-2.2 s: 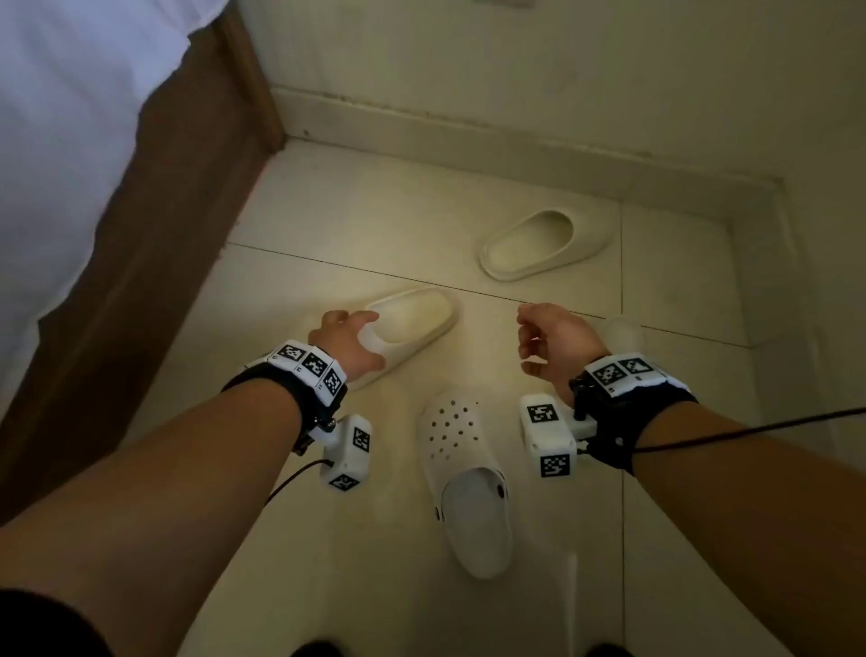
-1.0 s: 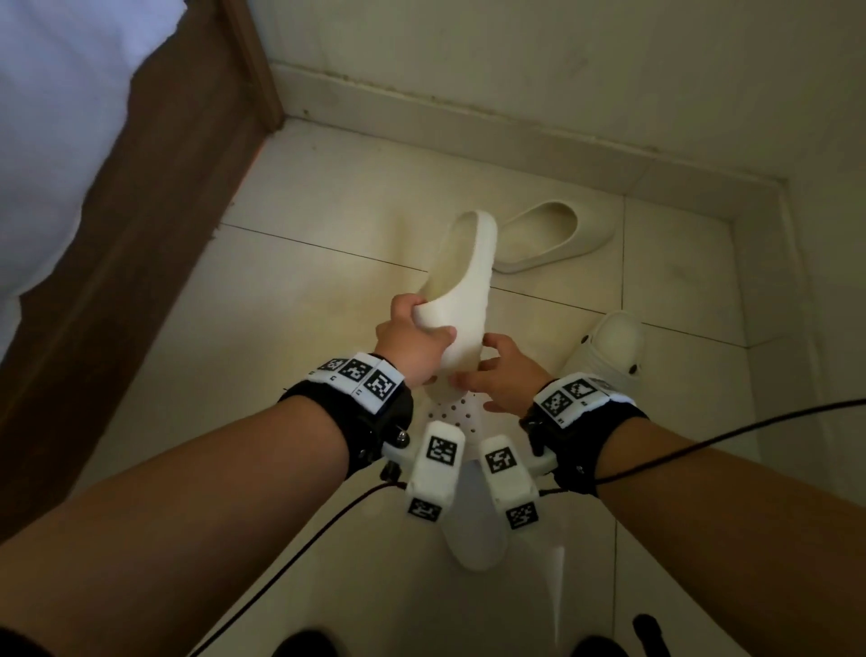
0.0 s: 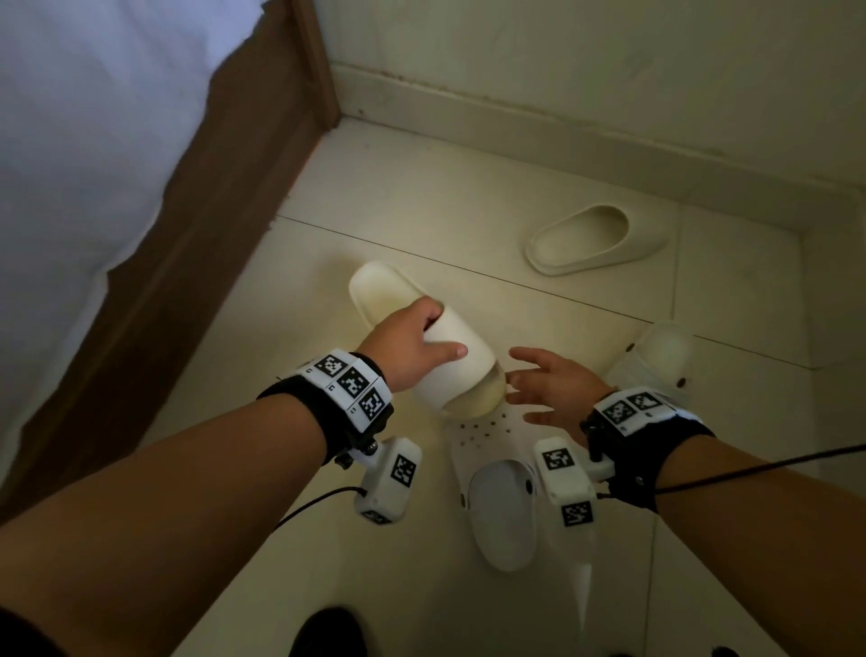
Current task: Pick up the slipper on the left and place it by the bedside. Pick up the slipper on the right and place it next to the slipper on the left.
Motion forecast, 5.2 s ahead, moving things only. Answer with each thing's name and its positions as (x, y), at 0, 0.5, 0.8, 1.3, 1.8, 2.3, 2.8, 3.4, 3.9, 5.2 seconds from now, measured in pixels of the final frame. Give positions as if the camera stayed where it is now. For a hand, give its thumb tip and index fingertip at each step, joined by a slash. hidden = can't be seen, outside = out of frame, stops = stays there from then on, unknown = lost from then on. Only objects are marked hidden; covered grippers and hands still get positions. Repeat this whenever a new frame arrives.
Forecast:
cream slide slipper: (428, 339) (357, 334) (363, 316) (367, 317) (365, 316) (377, 331) (390, 326) (370, 340) (307, 396) (272, 328)
cream slide slipper: (594, 238) (594, 238) (594, 238) (573, 230) (514, 242) (440, 285) (447, 290) (411, 289) (338, 327) (296, 271)
left hand: (465, 346)/(445, 319) (396, 327)/(366, 302) (399, 309)/(369, 290) (400, 308)/(374, 292) (399, 307)/(374, 290) (412, 337)/(389, 309) (436, 322)/(421, 285) (407, 304)/(402, 299) (340, 354)/(330, 346) (298, 286)/(287, 281)
right hand: (512, 382)/(508, 354) (513, 339)/(514, 319) (556, 284)/(562, 266) (599, 267)/(598, 264) (545, 272)/(531, 264) (464, 319)/(431, 305) (474, 353)/(499, 285) (450, 341)/(458, 288) (389, 375)/(388, 317) (425, 361)/(424, 328)

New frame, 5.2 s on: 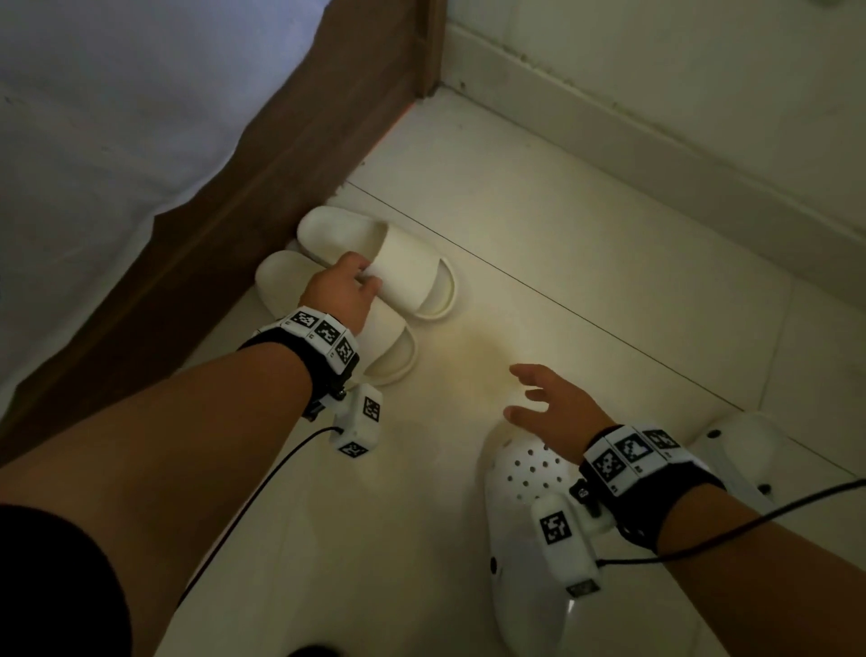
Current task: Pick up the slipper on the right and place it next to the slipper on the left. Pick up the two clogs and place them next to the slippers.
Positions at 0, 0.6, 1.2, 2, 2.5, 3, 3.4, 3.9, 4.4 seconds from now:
white perforated clog: (528, 542) (528, 542) (545, 546) (524, 491) (505, 487) (500, 483) (499, 478) (506, 523) (398, 543)
white perforated clog: (724, 467) (724, 467) (737, 508) (682, 508) (610, 536) (591, 528) (595, 528) (564, 466) (441, 481)
left hand: (378, 278)/(364, 267) (538, 443)/(532, 393) (548, 549)/(582, 490) (524, 476)/(537, 437) (503, 469)/(517, 441) (537, 539)/(520, 528) (569, 515)/(555, 502) (551, 462)/(528, 471) (427, 476)/(415, 464)
right hand: (505, 407)/(508, 364) (615, 451)/(615, 409) (728, 508)/(750, 481) (691, 493)/(721, 461) (607, 487)/(584, 473) (623, 506)/(611, 473) (607, 522)/(590, 485) (585, 520)/(569, 521) (505, 520)/(504, 461)

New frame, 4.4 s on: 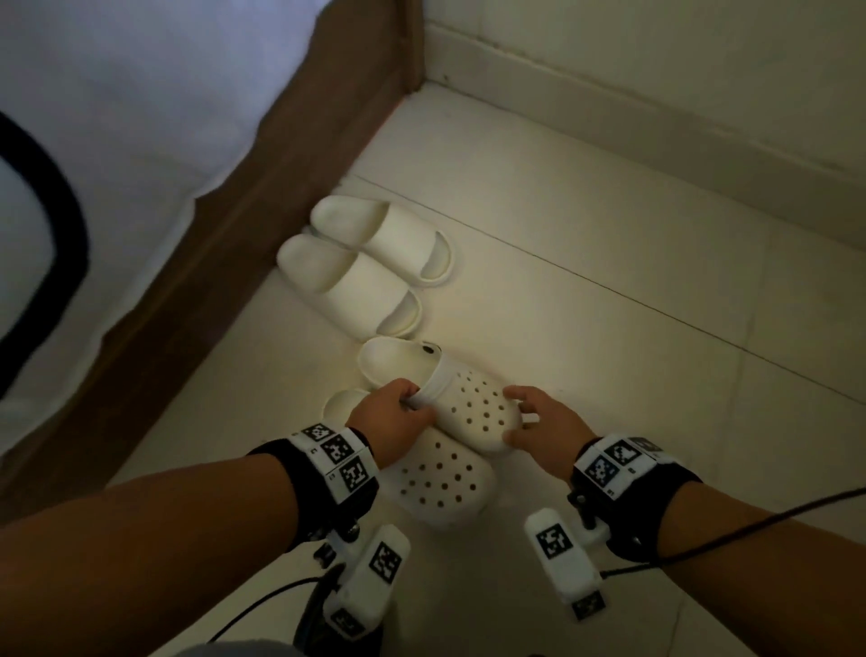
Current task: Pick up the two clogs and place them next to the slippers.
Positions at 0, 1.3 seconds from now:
white perforated clog: (413, 461) (254, 403)
white perforated clog: (441, 393) (283, 344)
left hand: (433, 402)/(423, 397) (278, 355)/(271, 357)
right hand: (503, 436)/(502, 391) (343, 415)/(354, 361)

